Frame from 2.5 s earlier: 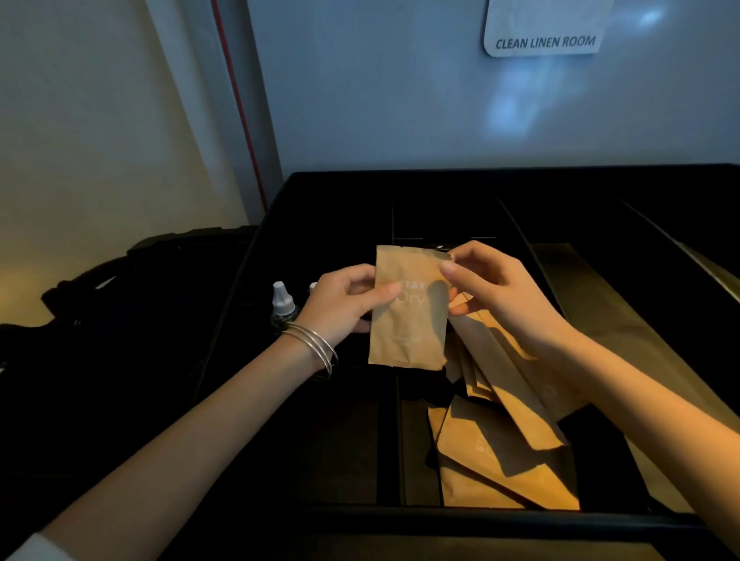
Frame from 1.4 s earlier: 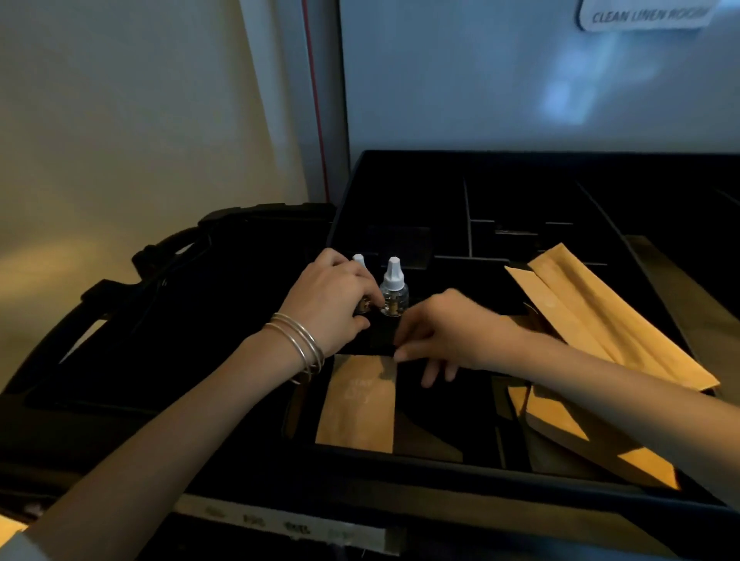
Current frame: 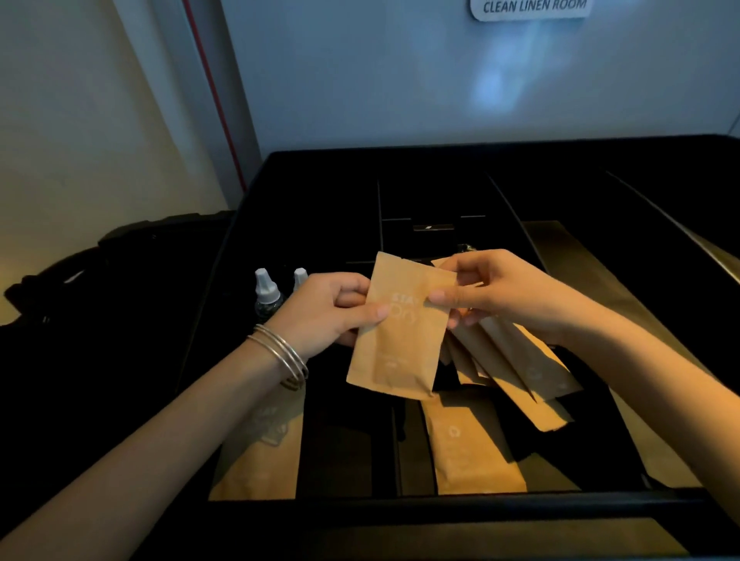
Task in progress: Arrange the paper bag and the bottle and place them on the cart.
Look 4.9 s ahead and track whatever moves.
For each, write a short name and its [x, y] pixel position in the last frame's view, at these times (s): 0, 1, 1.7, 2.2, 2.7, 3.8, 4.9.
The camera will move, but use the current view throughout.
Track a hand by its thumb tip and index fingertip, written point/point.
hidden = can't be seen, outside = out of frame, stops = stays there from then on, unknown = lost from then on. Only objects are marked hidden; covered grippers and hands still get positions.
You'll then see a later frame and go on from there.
brown paper packet marked STAY Dry: [400, 326] [258, 434] [265, 424] stops
long narrow brown paper sleeve: [526, 350] [526, 350] [509, 335] [480, 317] [404, 313] [308, 173] [294, 230]
long narrow brown paper sleeve: [506, 376] [506, 376] [506, 376] [506, 376] [506, 376] [506, 376] [518, 332]
left hand: [388, 309]/[395, 305] [233, 325]/[260, 311] [414, 316]/[422, 311] [422, 288]/[430, 282] [398, 297]/[393, 260] [265, 218]/[290, 208] [381, 260]/[397, 263]
right hand: [429, 295]/[420, 292] [269, 414]/[295, 378] [443, 282]/[457, 271] [451, 261]/[459, 275] [417, 280]/[410, 264] [317, 179]/[326, 177] [466, 276]/[463, 274]

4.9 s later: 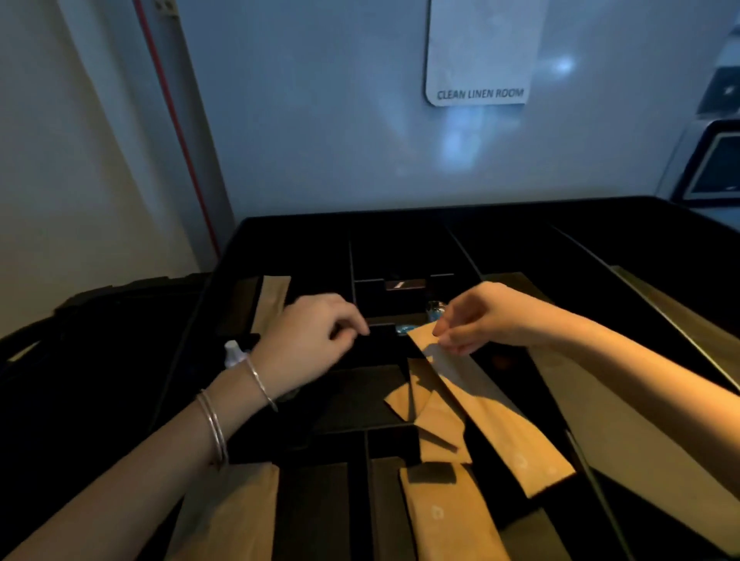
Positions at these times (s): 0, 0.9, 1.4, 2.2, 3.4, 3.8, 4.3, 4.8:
long narrow brown paper sleeve: [490, 408] [366, 350] [372, 333] [271, 262] [263, 297] stops
short slim brown paper sachet: [437, 416] [437, 416] [437, 416] [437, 416] [423, 402] [422, 361] [390, 353] [385, 294]
left hand: [353, 329]/[370, 332] [379, 330]/[383, 310] [364, 346]/[366, 309] [226, 300]/[241, 275] [313, 320]/[334, 320] [381, 332]/[384, 336] [339, 298]/[345, 296] [342, 306]/[346, 301]
right hand: [438, 342]/[435, 339] [398, 318]/[365, 296] [399, 318]/[398, 313] [288, 262]/[292, 259] [441, 396]/[397, 393] [401, 361]/[401, 339] [394, 314]/[383, 327] [391, 262]/[397, 261]

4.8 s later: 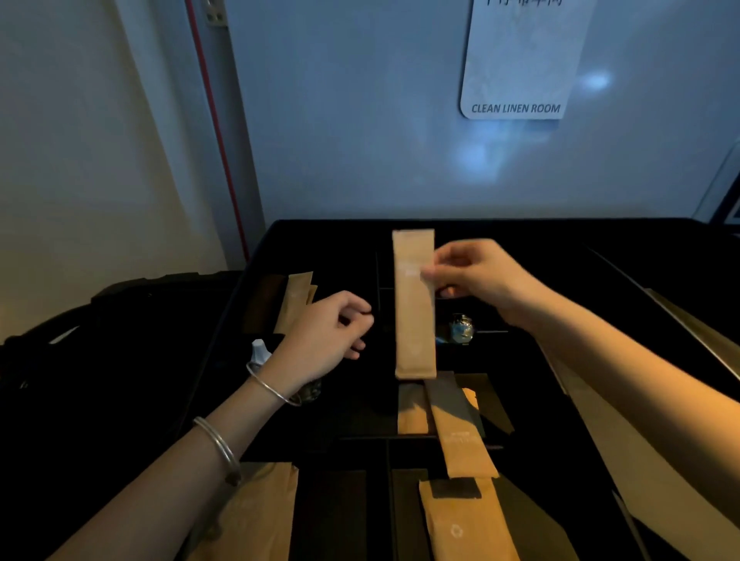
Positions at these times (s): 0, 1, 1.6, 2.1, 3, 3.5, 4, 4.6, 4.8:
short slim brown paper sachet: [414, 303] [392, 260] [393, 260] [393, 260] [393, 260] hidden hidden hidden hidden
short slim brown paper sachet: [459, 426] [459, 426] [456, 428] [426, 378] [422, 246] [392, 249] [391, 259] stops
left hand: [369, 312]/[373, 308] [351, 325]/[364, 320] [381, 375]/[402, 372] [403, 333]/[402, 348] [364, 319]/[372, 306] [356, 330]/[371, 320] [361, 346]/[377, 339] [378, 405]/[392, 388] [383, 384]/[389, 369]
right hand: [420, 271]/[427, 271] [406, 267]/[414, 255] [471, 414]/[426, 406] [425, 391]/[438, 360] [433, 238]/[438, 238] [399, 246]/[403, 249] [399, 267]/[410, 264] [426, 431]/[415, 382] [426, 405]/[422, 381]

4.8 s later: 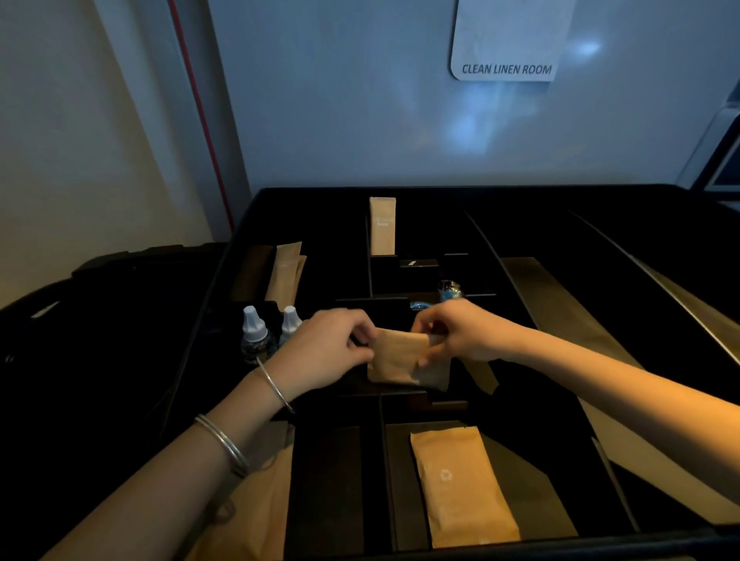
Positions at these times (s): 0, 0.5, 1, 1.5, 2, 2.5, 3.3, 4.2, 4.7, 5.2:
small brown paper pouch: [408, 359] [421, 336] [392, 345] [394, 330] [424, 342] [469, 363] [484, 385] stops
small brown paper pouch with recycling logo: [462, 487] [462, 487] [462, 487] [462, 487] [462, 487] [462, 487] [461, 491] [425, 349] [419, 349] [458, 331]
left hand: [375, 345]/[381, 332] [397, 338]/[394, 313] [385, 319]/[392, 313] [385, 320]/[377, 295] [397, 323]/[390, 304] [417, 365]/[426, 361] [397, 367]/[409, 363] [412, 312]/[418, 318] [412, 328]/[411, 313] [391, 329]/[404, 324]
right hand: [417, 365]/[412, 343] [418, 323]/[423, 324] [420, 338]/[417, 326] [417, 308]/[420, 311] [426, 320]/[421, 284] [484, 316]/[470, 305] [461, 460]/[411, 450] [433, 316]/[430, 324] [432, 312]/[434, 305] [462, 301]/[470, 293]

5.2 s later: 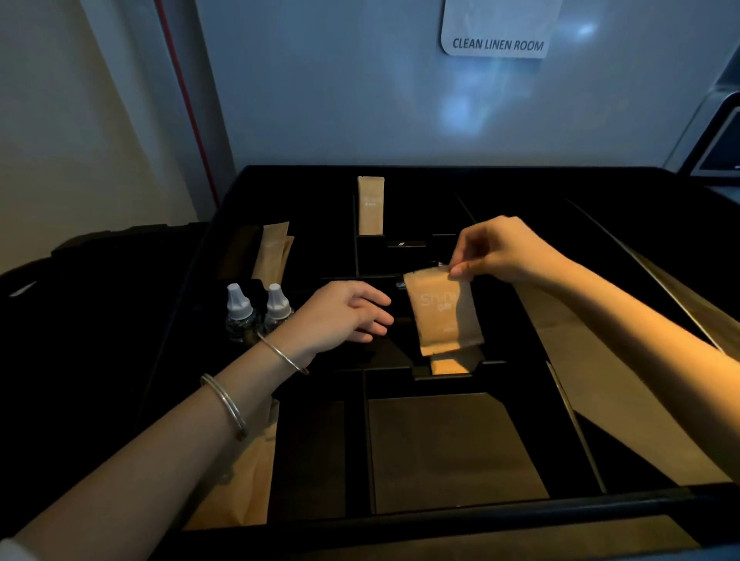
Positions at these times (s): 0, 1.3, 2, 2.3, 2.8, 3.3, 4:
long narrow brown paper sleeve: [271, 252] [271, 252] [271, 252] [271, 252] [270, 252] [254, 252] [254, 252]
short slim brown paper sachet: [371, 205] [371, 205] [367, 206] [364, 203] [356, 201] stops
small brown paper pouch with recycling logo: [443, 310] [464, 352] stops
left hand: [376, 307]/[390, 301] [364, 314]/[381, 318] [319, 269]/[341, 271] [287, 258]/[310, 262] [213, 262]/[243, 263] [223, 267]/[245, 272] [225, 329]/[244, 326]
right hand: [447, 279]/[455, 270] [435, 335]/[426, 352] [381, 223]/[380, 226] [383, 187]/[380, 181] [274, 260]/[275, 254] [273, 271]/[271, 265] [269, 349]/[267, 330]

